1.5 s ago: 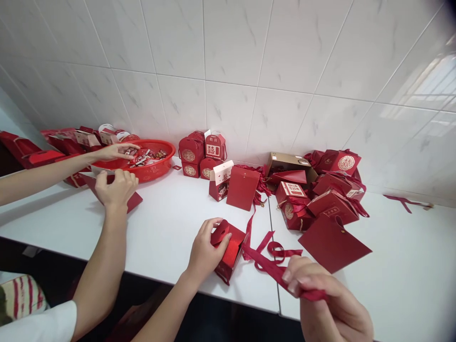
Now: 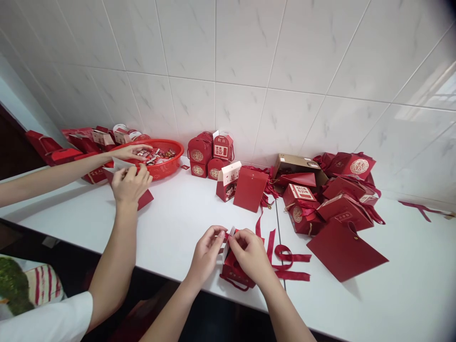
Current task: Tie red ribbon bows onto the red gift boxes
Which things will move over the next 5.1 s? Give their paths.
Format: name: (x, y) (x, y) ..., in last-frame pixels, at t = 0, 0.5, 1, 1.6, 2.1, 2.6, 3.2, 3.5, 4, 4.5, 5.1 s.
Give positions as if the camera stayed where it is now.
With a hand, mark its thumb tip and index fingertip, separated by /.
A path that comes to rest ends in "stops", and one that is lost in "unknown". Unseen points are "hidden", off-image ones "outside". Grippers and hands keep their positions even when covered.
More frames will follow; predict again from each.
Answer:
red gift box with petal flaps: (237, 265) (241, 260) stops
red satin ribbon: (227, 237) (223, 239) (251, 244) (247, 244) (245, 243) (248, 246) (248, 242) (247, 242) (243, 241) (247, 241) (247, 244)
left hand: (225, 232)/(227, 235) (203, 237)/(202, 241) (230, 230)/(229, 234) (235, 236)/(229, 242) (233, 235)/(224, 244) (228, 235)/(220, 250) (217, 229)/(205, 245) (214, 232)/(208, 239) (213, 236)/(220, 237) (191, 218)/(203, 214) (222, 200)/(226, 196)
right hand: (231, 236)/(233, 248) (272, 241)/(268, 238) (259, 252)/(259, 250) (265, 247)/(264, 253) (259, 241)/(263, 251) (282, 245)/(300, 263) (295, 245)/(312, 266) (294, 242)/(295, 247) (268, 256)/(262, 248) (293, 245)/(292, 252) (300, 213)/(300, 210)

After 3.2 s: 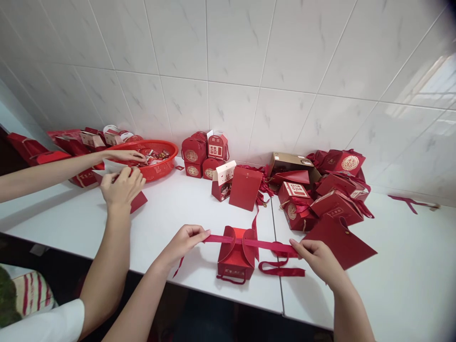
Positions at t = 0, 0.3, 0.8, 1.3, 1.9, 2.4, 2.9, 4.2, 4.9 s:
left hand: (212, 229)/(200, 246) (210, 232)/(204, 239) (208, 236)/(216, 237) (186, 220)/(198, 215) (215, 200)/(220, 196) (224, 192)/(227, 190) (238, 208)/(236, 205) (196, 229)/(198, 222) (232, 239)/(227, 240)
right hand: (289, 242)/(306, 261) (288, 239)/(289, 244) (263, 254)/(258, 246) (287, 242)/(287, 249) (292, 211)/(293, 207) (287, 199)/(284, 199) (267, 199)/(264, 198) (303, 241)/(300, 242) (253, 246)/(254, 238)

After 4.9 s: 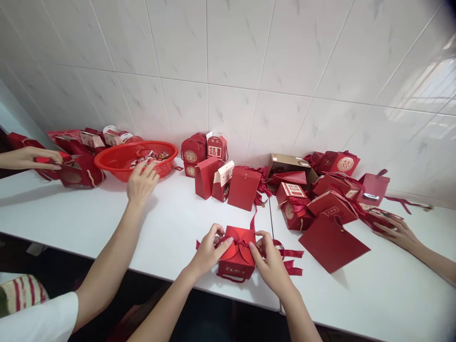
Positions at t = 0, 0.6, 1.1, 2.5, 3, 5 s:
red gift box with petal flaps: (237, 255) (239, 263) (239, 264) (242, 264) (248, 268) (322, 234)
red satin ribbon: (239, 242) (239, 251) (240, 253) (242, 253) (247, 261) (328, 223)
red satin ribbon: (288, 259) (288, 259) (288, 259) (288, 259) (288, 259) (295, 237)
left hand: (230, 237)/(225, 238) (222, 261)/(217, 267) (232, 254)/(244, 257) (227, 242)/(221, 255) (229, 257)/(229, 269) (297, 263)/(300, 248)
right hand: (251, 243)/(252, 236) (265, 243)/(266, 256) (240, 256)/(239, 263) (266, 254)/(267, 253) (256, 296)/(256, 243) (319, 244)/(349, 238)

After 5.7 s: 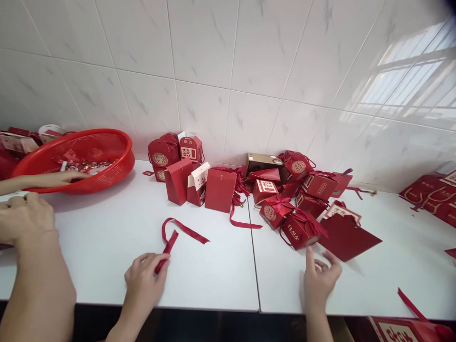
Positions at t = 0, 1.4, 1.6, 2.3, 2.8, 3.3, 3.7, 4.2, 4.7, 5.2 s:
red satin ribbon: (173, 233) (243, 283) (250, 284) (283, 277) (276, 280) (261, 265) (258, 263) (296, 282) stops
red gift pouch with window: (220, 190) (220, 190) (220, 190) (220, 190) (220, 190) (220, 190) (221, 190) (221, 206) (237, 250) (227, 291)
left hand: (168, 262)/(169, 259) (186, 286)/(181, 296) (199, 282)/(196, 286) (249, 283)/(244, 286) (232, 257)/(227, 256) (197, 231)/(195, 225) (219, 182)/(216, 165) (219, 198)/(217, 192) (237, 273)/(241, 239) (217, 254)/(226, 243)

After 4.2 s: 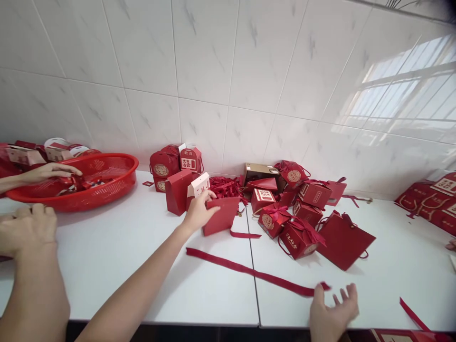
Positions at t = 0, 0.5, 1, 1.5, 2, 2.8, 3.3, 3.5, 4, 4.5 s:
red gift pouch with window: (220, 216) (236, 259) (226, 300) (212, 275) (208, 254) (198, 255) (198, 255) (198, 255) (209, 260) (204, 261)
gold handle strap: hidden hidden hidden hidden (242, 213) (245, 337) outside outside (216, 313) (193, 279)
left hand: (218, 208)/(216, 202) (237, 283)/(240, 248) (217, 263)/(226, 252) (204, 250)/(208, 248) (199, 241)/(184, 221) (241, 297)/(248, 290) (216, 308)/(224, 317) (204, 270)/(201, 248) (203, 250)/(212, 250) (206, 246)/(204, 229)
right hand: (314, 278)/(339, 277) (232, 283)/(248, 244) (252, 274)/(251, 271) (242, 219)/(240, 218) (239, 211)/(240, 210) (250, 304)/(248, 307) (223, 329)/(225, 329) (230, 328)/(233, 328) (232, 263)/(231, 266) (217, 248)/(215, 248)

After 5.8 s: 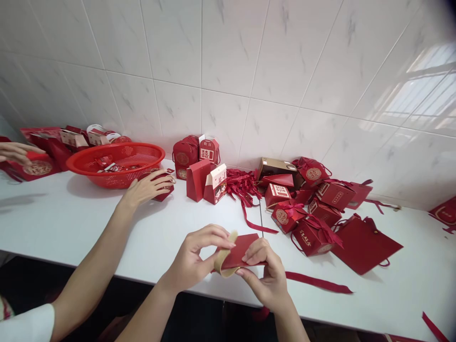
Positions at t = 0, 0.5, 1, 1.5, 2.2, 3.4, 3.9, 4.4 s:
red satin ribbon: (312, 281) (312, 281) (312, 281) (312, 281) (312, 281) (312, 281) (312, 281) (303, 277)
red gift pouch with window: (239, 253) (238, 255) (237, 257) (237, 257) (238, 256) (259, 245) (327, 239) (364, 236)
gold handle strap: (224, 259) (226, 258) (225, 258) (225, 258) (229, 274) (242, 258) (319, 235) (375, 219)
left hand: (227, 251)/(235, 245) (231, 252)/(236, 253) (229, 252)/(234, 253) (230, 252)/(236, 254) (231, 275)/(237, 268) (249, 255)/(245, 246) (245, 257)/(245, 235) (263, 323)/(276, 307)
right hand: (239, 268)/(249, 268) (240, 267)/(251, 265) (239, 269)/(250, 266) (238, 268)/(250, 264) (240, 268)/(254, 271) (254, 257)/(262, 260) unknown

